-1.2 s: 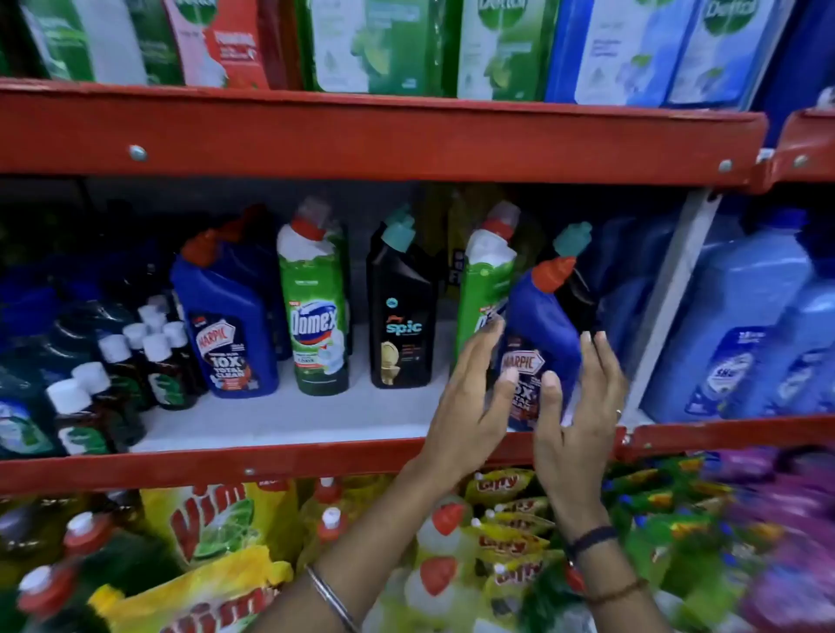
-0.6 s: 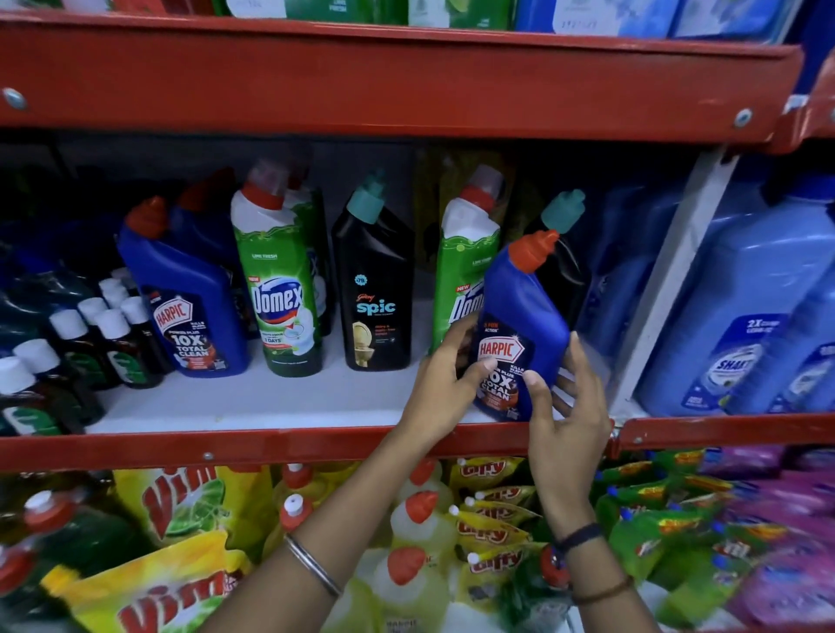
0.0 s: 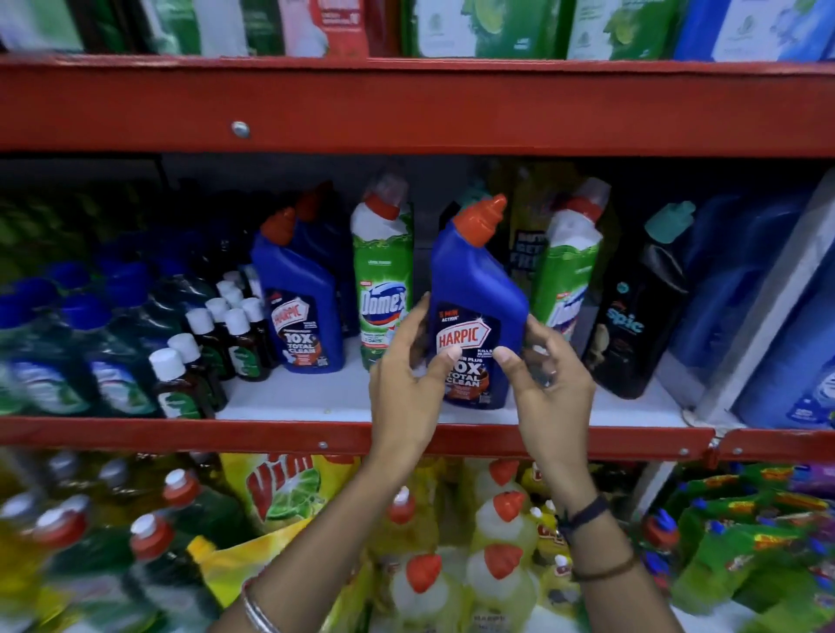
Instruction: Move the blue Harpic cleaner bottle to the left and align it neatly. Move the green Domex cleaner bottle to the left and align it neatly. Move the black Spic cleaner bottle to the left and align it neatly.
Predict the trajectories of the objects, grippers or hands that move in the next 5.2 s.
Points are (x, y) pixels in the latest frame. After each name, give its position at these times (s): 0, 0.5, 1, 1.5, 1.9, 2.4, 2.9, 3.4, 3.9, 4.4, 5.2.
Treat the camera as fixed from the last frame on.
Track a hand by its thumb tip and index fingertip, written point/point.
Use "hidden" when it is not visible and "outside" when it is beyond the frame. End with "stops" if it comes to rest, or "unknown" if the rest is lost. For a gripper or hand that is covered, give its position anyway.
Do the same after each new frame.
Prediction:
blue Harpic cleaner bottle: (475, 311) (301, 325) (277, 329) stops
green Domex cleaner bottle: (565, 274) (565, 274) (565, 274) (565, 274) (560, 286) (561, 292) (449, 290) (387, 303) (378, 300) stops
black Spic cleaner bottle: (638, 311) (638, 311) (638, 311) (638, 311) (638, 311) (638, 311) (638, 311) (638, 311) (638, 311) (640, 305) (608, 298)
left hand: (452, 348)/(428, 296) (286, 360)/(261, 313) (264, 360)/(236, 315) (404, 362)/(406, 327) (538, 345)/(523, 299) (533, 346)/(519, 285) (420, 349)/(400, 291) (359, 355)/(339, 301) (385, 355)/(358, 306) (583, 336)/(571, 298) (587, 340)/(569, 279)
right hand: (499, 351)/(518, 314) (330, 358)/(345, 325) (308, 358)/(322, 330) (531, 333)/(529, 324) (570, 328)/(580, 294) (566, 335)/(588, 304) (453, 337)/(475, 304) (389, 343)/(415, 312) (446, 345)/(452, 319) (635, 349)/(685, 313) (631, 331)/(668, 300)

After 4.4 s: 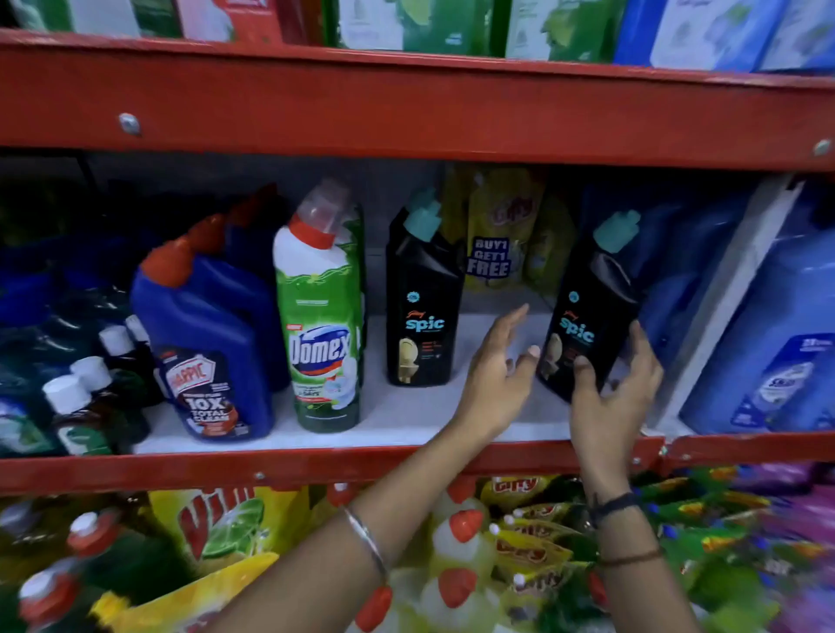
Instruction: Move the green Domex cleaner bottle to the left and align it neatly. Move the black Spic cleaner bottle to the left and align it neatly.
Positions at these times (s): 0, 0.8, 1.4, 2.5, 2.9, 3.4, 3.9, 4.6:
black Spic cleaner bottle: (591, 313) (560, 307) (432, 318) (425, 330) stops
left hand: (534, 347)/(523, 308) (540, 351)/(520, 288) (424, 370)/(379, 306) (375, 366)/(384, 315) (253, 390)/(279, 331) (240, 380)/(279, 321) (55, 405)/(124, 345) (29, 393)/(114, 331)
right hand: (586, 359)/(632, 323) (581, 342)/(615, 309) (450, 355)/(469, 318) (504, 351)/(464, 337) (395, 402)/(378, 353) (355, 375)/(348, 337) (274, 406)/(276, 368) (225, 383)/(247, 348)

